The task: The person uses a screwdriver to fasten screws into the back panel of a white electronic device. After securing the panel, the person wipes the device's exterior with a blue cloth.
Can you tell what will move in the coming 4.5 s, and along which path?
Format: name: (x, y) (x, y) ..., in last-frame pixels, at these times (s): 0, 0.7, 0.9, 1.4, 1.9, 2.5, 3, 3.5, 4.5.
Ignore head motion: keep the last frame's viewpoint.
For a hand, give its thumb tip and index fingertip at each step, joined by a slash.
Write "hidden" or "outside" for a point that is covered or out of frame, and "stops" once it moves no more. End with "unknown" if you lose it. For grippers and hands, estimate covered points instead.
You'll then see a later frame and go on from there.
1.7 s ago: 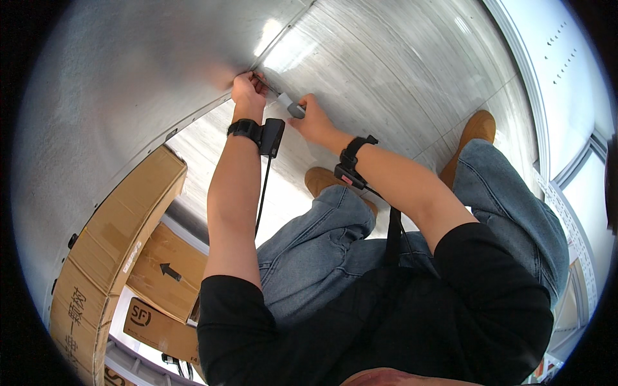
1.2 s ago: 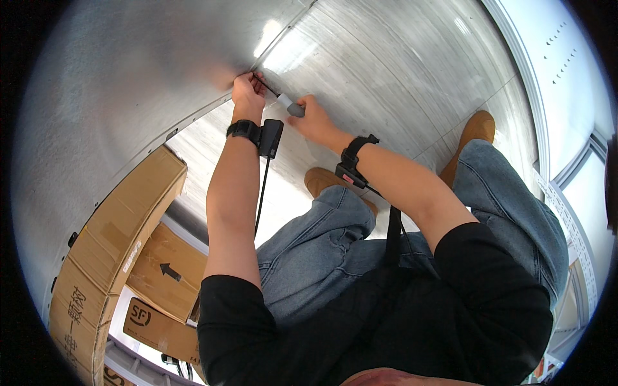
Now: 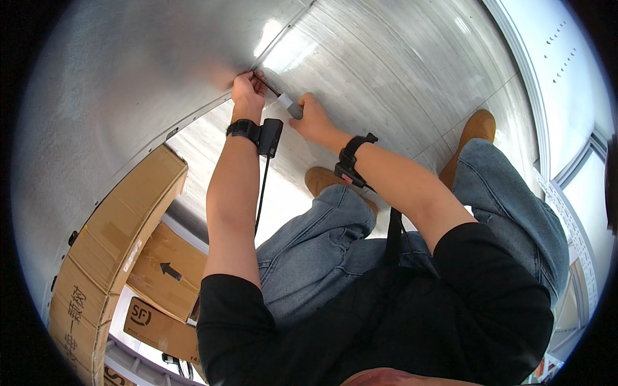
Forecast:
gray-handled screwdriver: (286, 100) (287, 101) (284, 103) (284, 103) (285, 102) (283, 105) (283, 103) (285, 106) (428, 69)
left hand: (251, 72)/(254, 72) (250, 73)/(253, 72) (251, 73)/(252, 71) (250, 73)/(253, 72) (251, 73)/(253, 72) (254, 69)/(255, 70) (254, 72)/(254, 72) (253, 75)/(254, 74) outside
right hand: (291, 120)/(299, 106) (290, 120)/(297, 113) (290, 123)/(297, 117) (286, 121)/(294, 117) (289, 123)/(297, 111) (286, 124)/(291, 117) (284, 125)/(296, 111) (289, 128)/(300, 109) (424, 91)/(434, 83)

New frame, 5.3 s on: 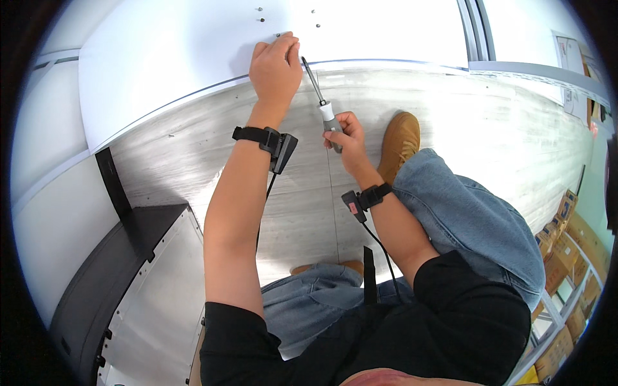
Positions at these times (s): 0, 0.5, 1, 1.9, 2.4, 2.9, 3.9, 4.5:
gray-handled screwdriver: (326, 111) (327, 115) (326, 116) (251, 173) (247, 204) (245, 205) stops
left hand: (296, 45)/(297, 42) (282, 47)/(282, 45) (287, 45)/(285, 39) (218, 160)/(225, 152) (222, 196)/(223, 194) (219, 198)/(222, 194) (215, 201)/(220, 198) (212, 203)/(214, 199)
right hand: (327, 133)/(333, 122) (328, 137)/(334, 127) (325, 137)/(333, 127) (261, 185)/(263, 175) (255, 206)/(264, 205) (253, 206)/(261, 206) (250, 203)/(257, 207) (252, 204)/(255, 206)

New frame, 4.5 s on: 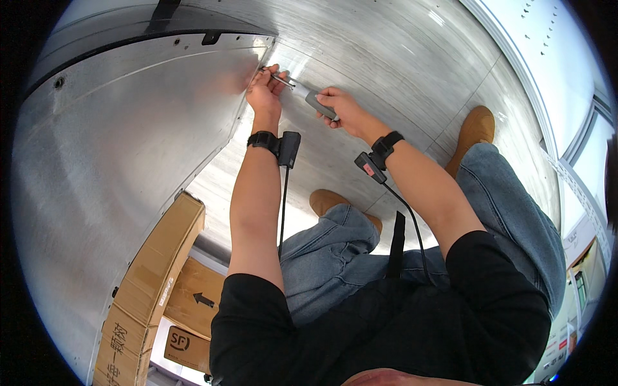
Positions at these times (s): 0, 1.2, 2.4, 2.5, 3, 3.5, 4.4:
right hand: (317, 96)/(316, 100) (310, 115)/(314, 95) (310, 118)/(313, 95) (310, 119)/(315, 95) (311, 118)/(316, 100) (307, 125)/(310, 104) (304, 118)/(313, 103)

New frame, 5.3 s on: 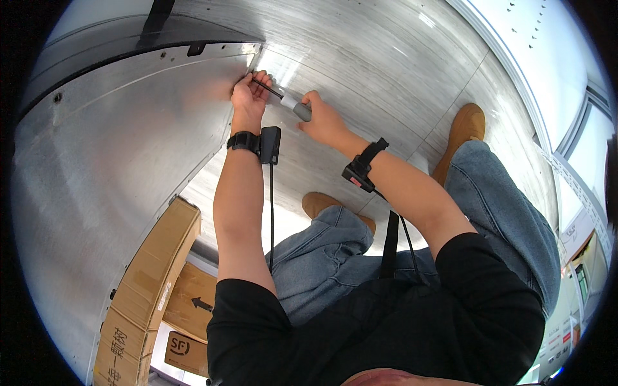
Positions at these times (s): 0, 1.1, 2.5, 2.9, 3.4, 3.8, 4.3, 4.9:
gray-handled screwdriver: (289, 102) (284, 61) hidden outside hidden hidden hidden hidden
metal back panel with vent: (116, 169) (116, 169) (94, 182) (127, 183) (171, 127) (563, 105) (560, 27) hidden
left hand: (248, 76)/(257, 73) (223, 88)/(228, 83) (195, 157)/(198, 146) (214, 159)/(219, 150) (319, 129)/(331, 122) (484, 115)/(483, 114) (470, 18)/(478, 19) outside
right hand: (297, 125)/(307, 104) (263, 86)/(280, 87) unknown

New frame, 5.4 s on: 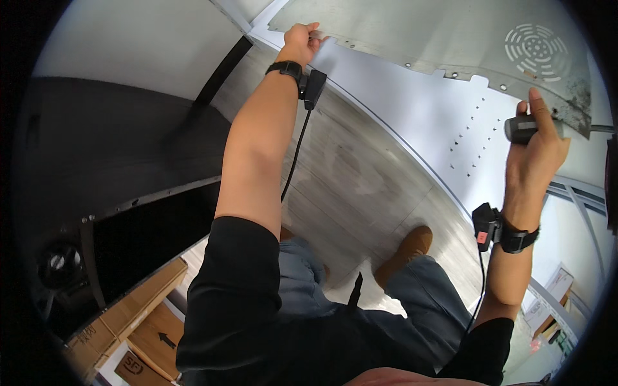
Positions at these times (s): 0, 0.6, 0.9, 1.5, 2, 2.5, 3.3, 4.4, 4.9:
gray-handled screwdriver: (546, 128) (491, 135) (490, 134) (473, 152) (490, 210) (481, 209) (477, 205) hidden hidden
metal back panel with vent: (439, 29) (411, 48) (414, 45) (407, 57) stops
left hand: (310, 25)/(318, 24) (306, 24)/(307, 25) (321, 31)/(326, 33) (423, 161)/(424, 159) (460, 173)/(461, 172) (456, 171)/(457, 171) (459, 180)/(462, 174) unknown
right hand: (534, 92)/(543, 91) (472, 107)/(485, 110) (469, 107)/(480, 113) (456, 146)/(460, 141) (478, 201)/(483, 195) (470, 198)/(474, 195) (463, 195)/(468, 190) unknown

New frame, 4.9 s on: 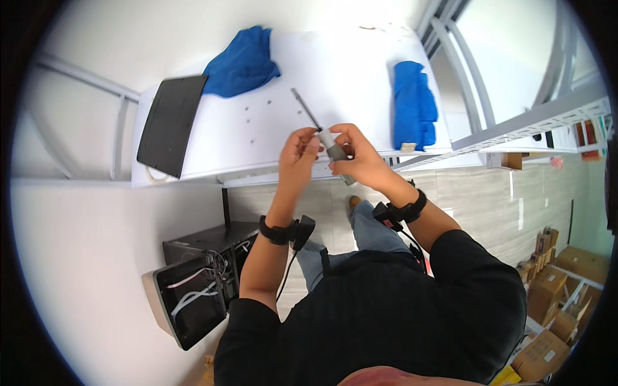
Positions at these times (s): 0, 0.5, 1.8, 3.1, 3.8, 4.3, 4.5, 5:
gray-handled screwdriver: (326, 140) (371, 110) (384, 105) stops
folded bright blue cloth: (413, 106) (413, 106) (283, 179) (177, 357) (156, 279) (167, 326) (178, 336) (154, 280)
left hand: (314, 141)/(314, 131) (371, 140)/(361, 118) (273, 180)/(261, 165) (196, 335)/(188, 332) (194, 340)/(185, 339) (194, 342)/(187, 340) stops
right hand: (331, 168)/(328, 132) (367, 124)/(375, 105) (303, 181)/(275, 141) (192, 341)/(174, 346) (168, 255)/(150, 259) (183, 325)/(171, 330) (191, 347)/(182, 351) (168, 258)/(146, 264)

